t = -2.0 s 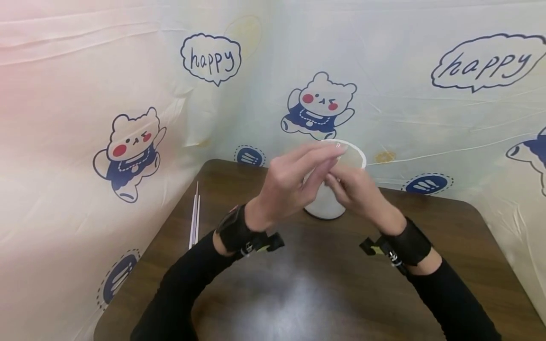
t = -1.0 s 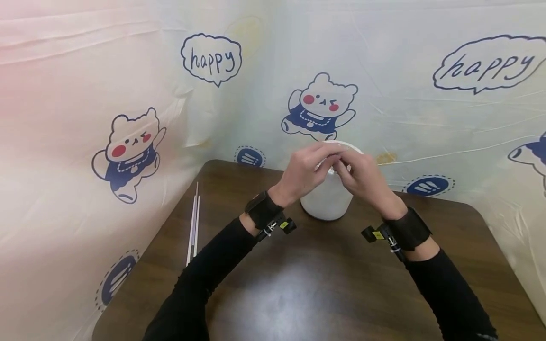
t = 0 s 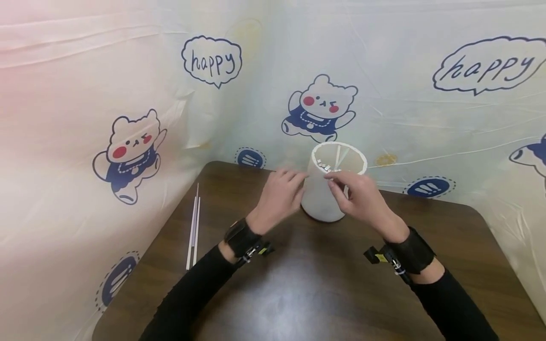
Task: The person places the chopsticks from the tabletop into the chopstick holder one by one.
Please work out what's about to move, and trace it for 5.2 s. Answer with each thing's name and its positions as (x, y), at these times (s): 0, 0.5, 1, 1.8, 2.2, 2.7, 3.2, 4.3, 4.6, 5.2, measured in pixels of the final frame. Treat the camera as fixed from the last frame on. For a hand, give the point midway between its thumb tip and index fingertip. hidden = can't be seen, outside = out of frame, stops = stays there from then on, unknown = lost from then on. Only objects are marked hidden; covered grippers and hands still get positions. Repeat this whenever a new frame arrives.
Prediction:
white chopstick: (197, 232) (197, 232) (200, 219) (197, 207) (209, 203) (264, 227) (285, 243) (357, 152) (356, 155) (343, 172)
left hand: (304, 183) (211, 238) (187, 258) (183, 240) (197, 206) (256, 229) (292, 252) (362, 142) (358, 147) (336, 177)
right hand: (327, 182) (306, 218) (294, 241) (297, 240) (297, 232) (279, 238) (289, 253) (348, 167) (347, 169) (340, 175)

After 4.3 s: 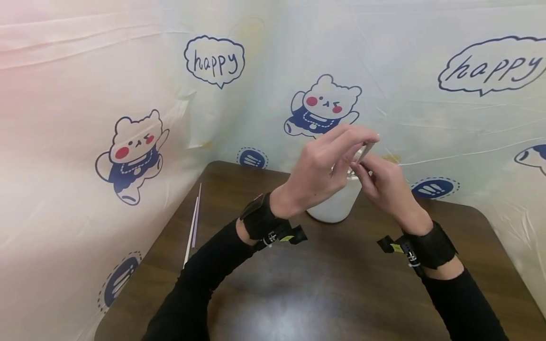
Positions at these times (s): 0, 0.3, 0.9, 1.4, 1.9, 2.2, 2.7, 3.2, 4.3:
white chopstick: (363, 154) (360, 157) (347, 174) hidden hidden hidden hidden hidden hidden
lavender chopstick: (197, 217) (197, 217) (197, 217) (197, 217) (197, 217) (197, 217) (201, 212) (205, 204) (282, 227)
left hand: (367, 144) (363, 149) (339, 178) (311, 196) (213, 220) (190, 235) (193, 236) (188, 214) (264, 240)
right hand: (352, 168) (350, 170) (343, 176) (333, 185) (314, 210) (295, 238) (292, 252) (296, 244) (288, 230)

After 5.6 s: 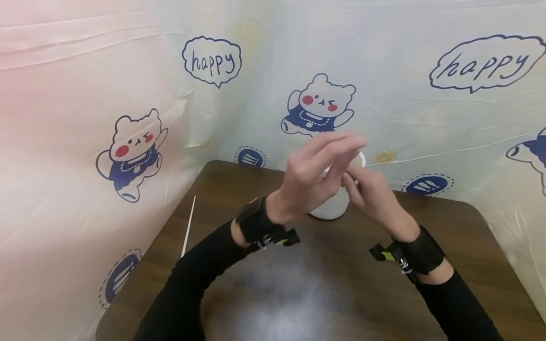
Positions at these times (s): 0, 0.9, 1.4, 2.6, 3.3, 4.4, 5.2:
white chopstick: (188, 230) (188, 230) (188, 230) (188, 230) (186, 229) (220, 198) (302, 222)
left hand: (358, 151) (361, 151) (344, 171) (182, 263) (172, 268) (216, 194) (300, 226)
right hand: (341, 177) (346, 166) (342, 173) (321, 207) (319, 212) (309, 213) (299, 229)

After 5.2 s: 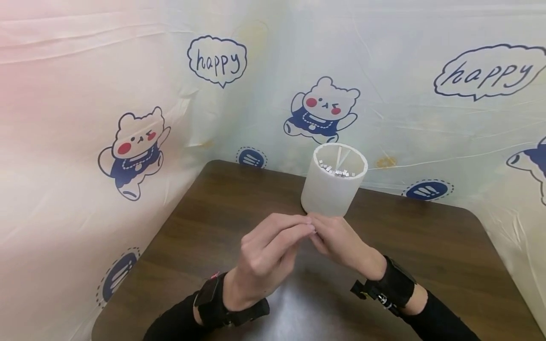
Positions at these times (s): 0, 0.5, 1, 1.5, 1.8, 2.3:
left hand: (307, 229) (348, 181) (389, 144) (379, 151) (366, 162) (349, 176)
right hand: (302, 232) (332, 200) (361, 165) (358, 170) (355, 171) (347, 177)

